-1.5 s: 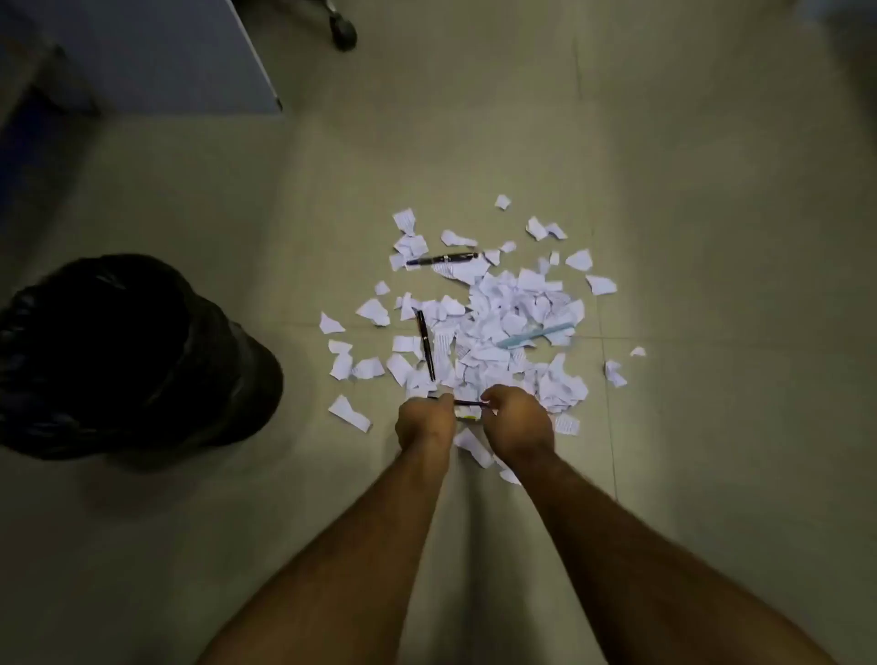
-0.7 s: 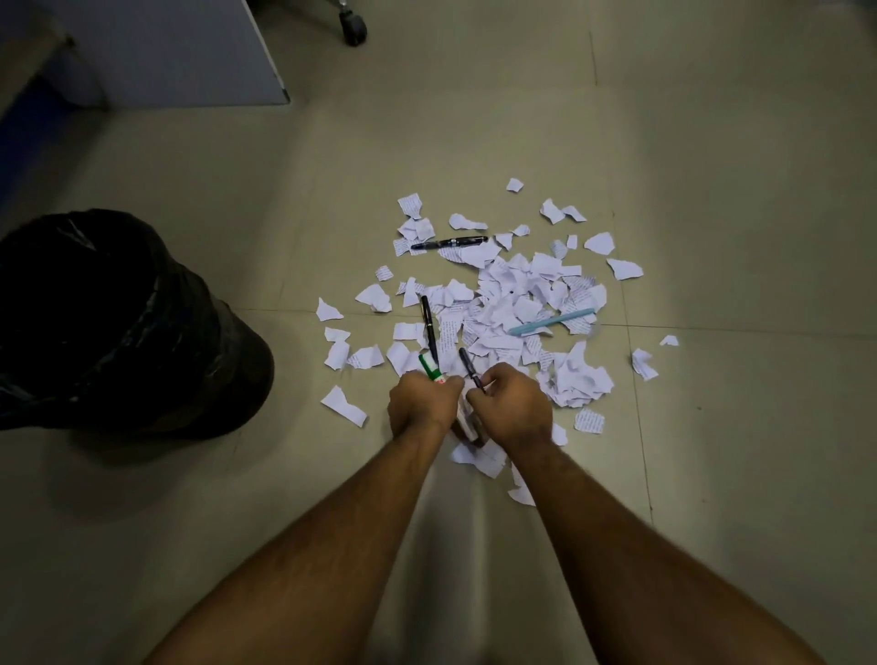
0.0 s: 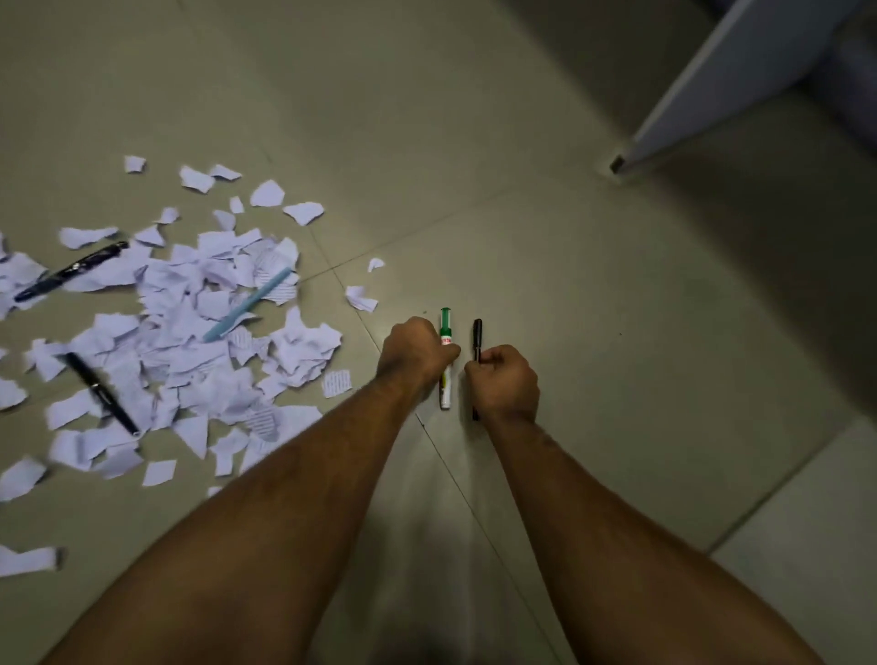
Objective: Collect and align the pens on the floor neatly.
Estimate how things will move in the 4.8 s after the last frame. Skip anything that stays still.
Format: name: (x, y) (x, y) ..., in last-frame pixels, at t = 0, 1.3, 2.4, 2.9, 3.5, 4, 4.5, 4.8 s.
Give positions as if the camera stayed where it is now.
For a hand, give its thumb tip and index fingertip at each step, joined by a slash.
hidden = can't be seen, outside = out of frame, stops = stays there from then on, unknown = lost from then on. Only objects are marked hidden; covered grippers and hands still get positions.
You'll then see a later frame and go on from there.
slim black pen: (477, 365) (448, 359) stops
long black pen: (103, 394) (89, 386) (438, 361) (471, 361) stops
light blue pen: (248, 304) (247, 304) (482, 361) (485, 373) stops
thick black pen with silver trim: (71, 271) (71, 271) (71, 271) (71, 271) (71, 271) (71, 271) (95, 283) (130, 263)
left hand: (460, 347)/(439, 352) (104, 392)/(89, 396) (444, 371)/(434, 379) (468, 358)/(456, 365) (224, 328)/(226, 338) (130, 278)/(109, 258) (101, 286)/(98, 269) (128, 257)/(124, 245)
right hand: (477, 365)/(481, 358) (221, 327)/(219, 314) (473, 358)/(477, 355) (501, 351)/(503, 343) (272, 324)/(284, 307) (241, 333)/(271, 294) (238, 334)/(273, 291) (238, 329)/(276, 287)

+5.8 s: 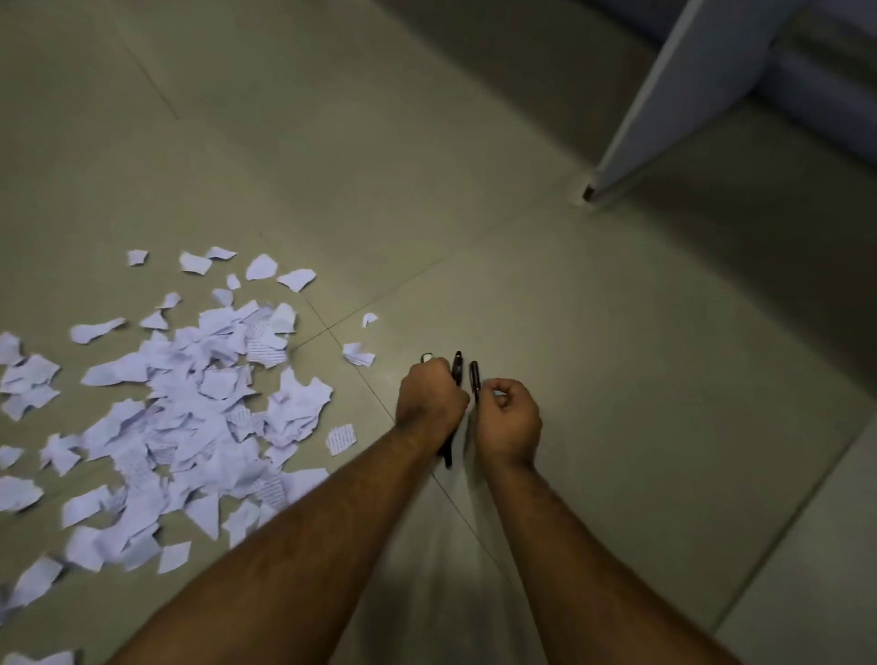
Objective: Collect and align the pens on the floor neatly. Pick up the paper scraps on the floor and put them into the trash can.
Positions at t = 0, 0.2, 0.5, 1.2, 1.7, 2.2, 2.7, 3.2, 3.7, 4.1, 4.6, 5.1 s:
white torn paper scraps: (199, 411) (199, 411) (199, 411) (199, 411) (199, 411) (199, 411) (199, 411) (200, 423) (228, 446) (199, 458) outside outside
left hand: (456, 393)/(451, 386) (452, 386)/(447, 386) (349, 378)/(353, 384) outside outside outside outside (221, 481)/(162, 439) (207, 490)/(193, 468) (146, 502)/(153, 496) outside outside
right hand: (488, 391)/(484, 388) (475, 388)/(471, 389) (372, 374)/(367, 378) outside outside outside outside (209, 477)/(230, 416) (227, 477)/(225, 432) (192, 453)/(201, 453) outside outside

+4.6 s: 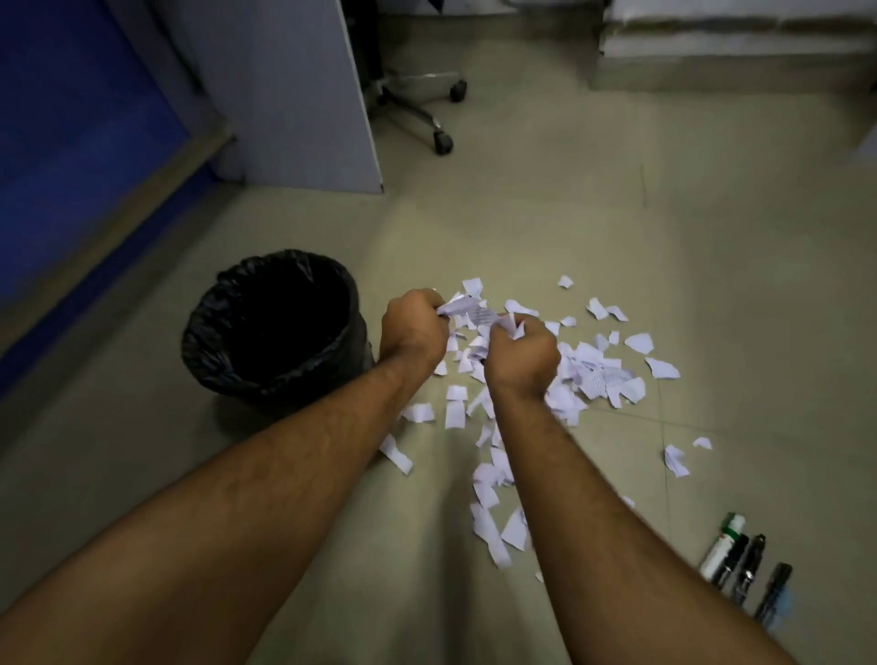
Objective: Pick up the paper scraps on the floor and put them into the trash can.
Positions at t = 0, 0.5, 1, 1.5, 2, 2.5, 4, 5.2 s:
white torn paper scraps: (474, 318) (290, 291) (551, 377) (551, 377) (543, 497) (538, 409) (484, 352) (542, 362)
left hand: (432, 319)/(440, 321) (265, 286)/(259, 307) (311, 275)/(318, 280) (523, 455)/(514, 428) (531, 513)/(528, 482) (527, 437)/(521, 380) (445, 345)/(443, 360) (354, 280)/(361, 281)
right hand: (505, 321)/(498, 329) (294, 283)/(301, 296) (349, 257)/(342, 247) (537, 443)/(550, 429) (544, 517)/(543, 503) (531, 415)/(553, 382) (496, 363)/(492, 366) (384, 275)/(374, 263)

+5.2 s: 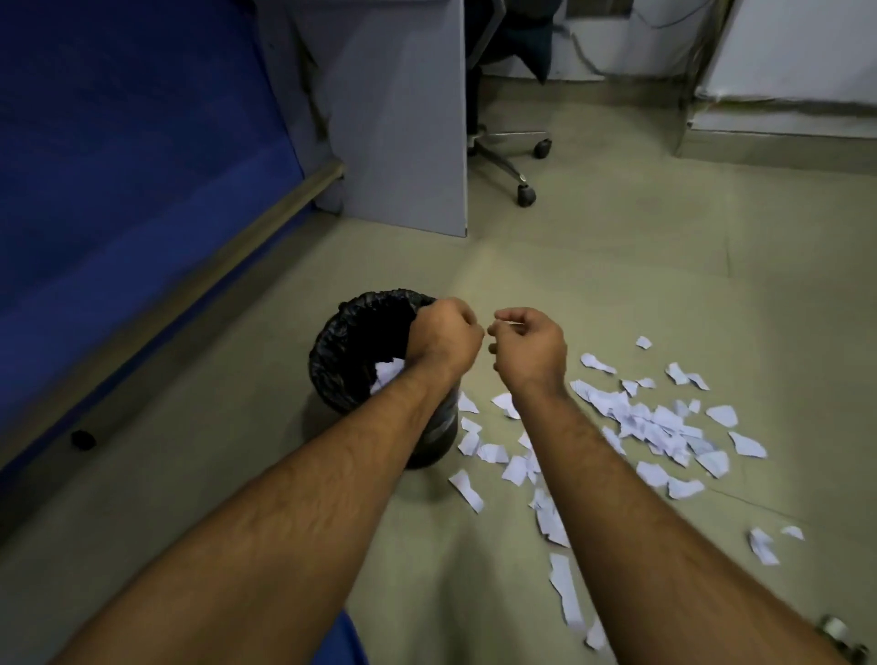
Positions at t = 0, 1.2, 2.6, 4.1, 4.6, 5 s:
white torn paper scraps: (651, 428) (598, 529) (583, 487) (554, 472) (605, 474) (599, 444)
left hand: (472, 328)/(477, 329) (587, 563)/(579, 528) (541, 472)/(533, 454) (506, 473)/(487, 464) (588, 480)/(575, 463) (569, 395)/(551, 379)
right hand: (501, 327)/(492, 315) (601, 564)/(608, 532) (582, 504)/(617, 482) (577, 490)/(596, 464) (630, 487)/(663, 474) (623, 454)/(669, 444)

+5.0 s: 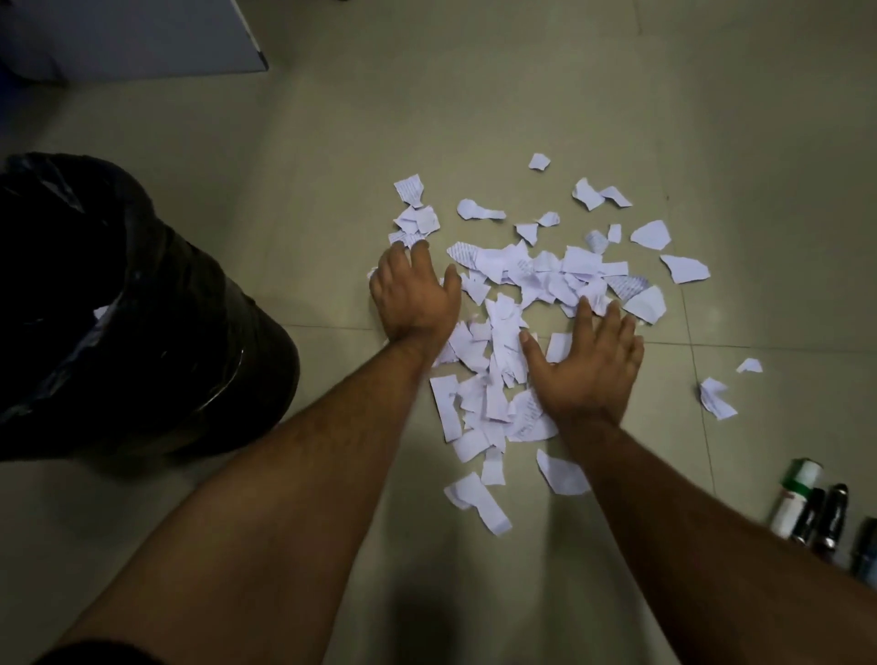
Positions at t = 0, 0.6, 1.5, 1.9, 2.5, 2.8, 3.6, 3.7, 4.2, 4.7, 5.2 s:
white torn paper scraps: (493, 336) (505, 327) (505, 343) (506, 357) (502, 377) (494, 370) (144, 222) (106, 250) (550, 281) (550, 281) (502, 428)
left hand: (448, 271)/(420, 256) (471, 217)/(436, 204) (512, 315)/(505, 275) (521, 420)/(496, 322) (488, 426)/(493, 395) (462, 379)/(475, 370) outside outside outside (135, 180)/(177, 159) (503, 531)/(482, 415)
right hand: (533, 336)/(593, 302) (529, 336)/(594, 303) (526, 342)/(594, 303) (527, 388)/(552, 331) (525, 422)/(527, 408) (537, 405)/(535, 404) (30, 186)/(41, 198) outside outside (195, 172)/(164, 149) (495, 492)/(527, 423)

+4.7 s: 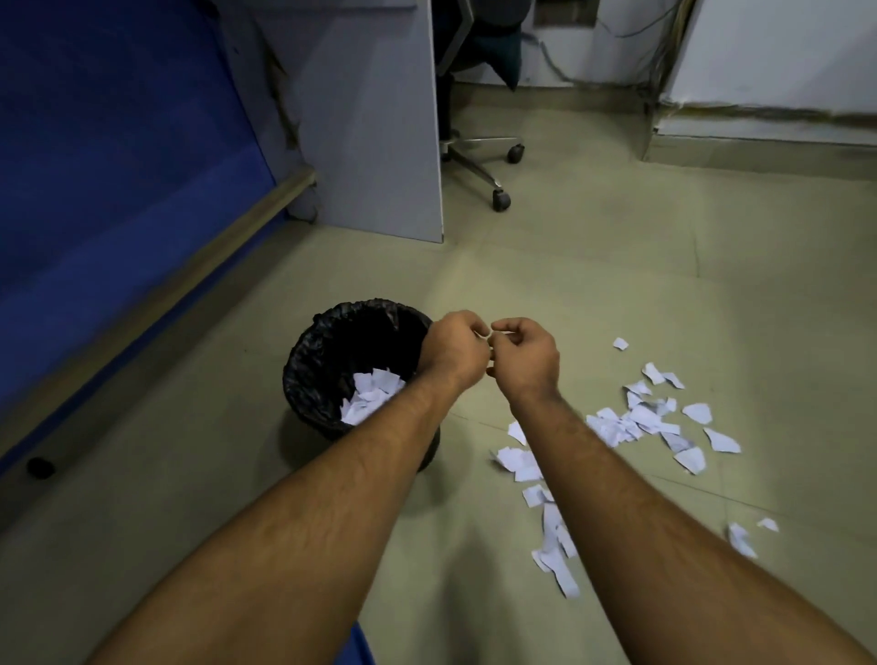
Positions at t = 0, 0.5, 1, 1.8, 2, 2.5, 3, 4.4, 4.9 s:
white torn paper scraps: (637, 422) (579, 513) (561, 483) (565, 513) (568, 505) (534, 377) (382, 345) (623, 477) (653, 423)
left hand: (477, 339)/(489, 333) (575, 584)/(565, 500) (557, 521)/(540, 442) (551, 520)/(546, 516) (541, 499)/(545, 499) (506, 366)/(509, 368) (364, 340)/(364, 341) (622, 479)/(625, 451) (676, 422)/(673, 387)
right hand: (498, 340)/(488, 329) (572, 553)/(597, 515) (564, 511)/(595, 458) (576, 524)/(571, 520) (594, 510)/(588, 507) (571, 388)/(568, 396) (403, 349)/(397, 343) (649, 488)/(665, 475) (659, 476)/(676, 465)

